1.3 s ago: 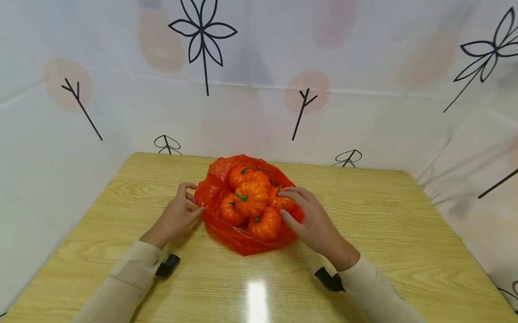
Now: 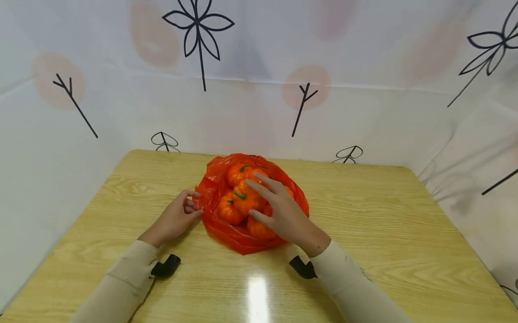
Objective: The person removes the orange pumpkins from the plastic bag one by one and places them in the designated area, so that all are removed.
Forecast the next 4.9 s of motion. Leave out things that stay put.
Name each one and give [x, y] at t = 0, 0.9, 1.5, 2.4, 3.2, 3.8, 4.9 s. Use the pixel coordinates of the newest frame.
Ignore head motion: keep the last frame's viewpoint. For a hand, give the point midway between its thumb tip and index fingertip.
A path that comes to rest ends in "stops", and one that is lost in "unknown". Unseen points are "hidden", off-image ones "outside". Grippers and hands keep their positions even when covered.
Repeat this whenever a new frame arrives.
small orange pumpkin: [249, 196] [249, 197] [250, 191] [270, 195] [294, 186] [307, 182] [321, 185]
right hand: [254, 199] [254, 201] [257, 197] [279, 202] [303, 192] [315, 185] [330, 184]

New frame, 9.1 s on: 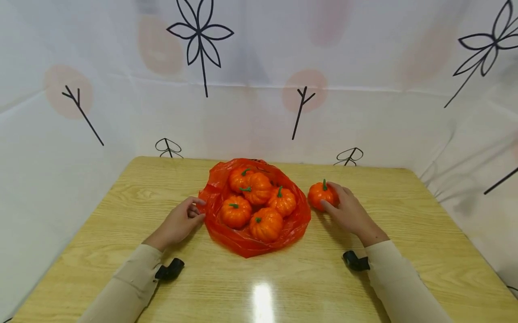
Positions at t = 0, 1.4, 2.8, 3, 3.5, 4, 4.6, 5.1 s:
right hand: [332, 192] [329, 186] [278, 222] [276, 224] stops

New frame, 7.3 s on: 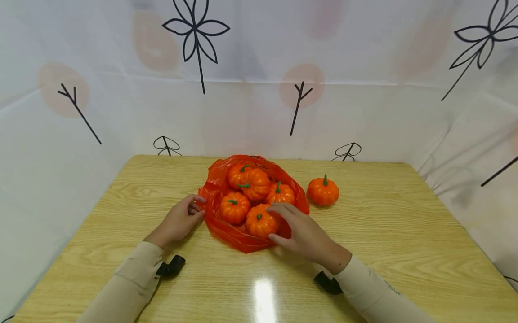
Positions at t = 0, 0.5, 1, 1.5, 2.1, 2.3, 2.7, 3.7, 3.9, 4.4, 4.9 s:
small orange pumpkin: [263, 221] [262, 220] [264, 217] [269, 207] [276, 198] [280, 194] [303, 177] [324, 167] [327, 166] [330, 165] [335, 164]
right hand: [274, 225] [275, 224] [277, 220] [282, 213] [291, 205] [295, 200] [318, 184] [339, 172] [342, 171] [346, 169] [350, 168]

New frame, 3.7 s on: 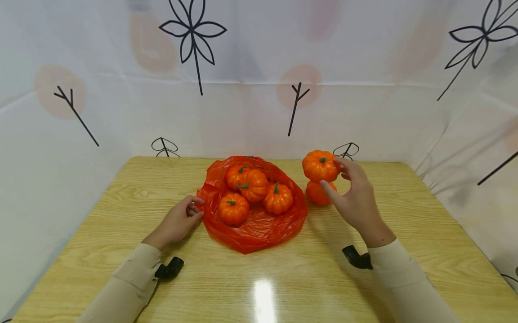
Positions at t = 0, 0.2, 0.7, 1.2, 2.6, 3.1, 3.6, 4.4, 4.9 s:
small orange pumpkin: [321, 167] [325, 166] [327, 165] [332, 164] [348, 172] [349, 177] [349, 181] [349, 185] [348, 186]
right hand: [336, 172] [340, 171] [343, 169] [348, 168] [361, 172] [363, 177] [362, 179] [362, 183] [362, 184]

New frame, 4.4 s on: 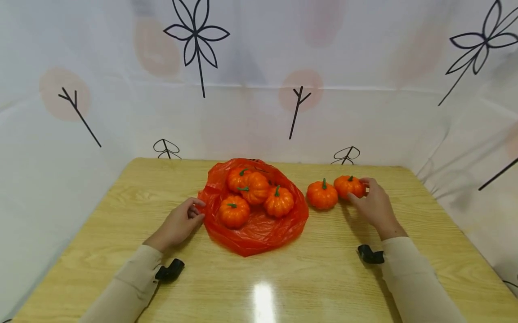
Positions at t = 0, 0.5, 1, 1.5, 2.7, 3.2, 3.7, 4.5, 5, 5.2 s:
right hand: [363, 187] [363, 188] [362, 189] [362, 181] [307, 190] [292, 192] [280, 194] [265, 189] stops

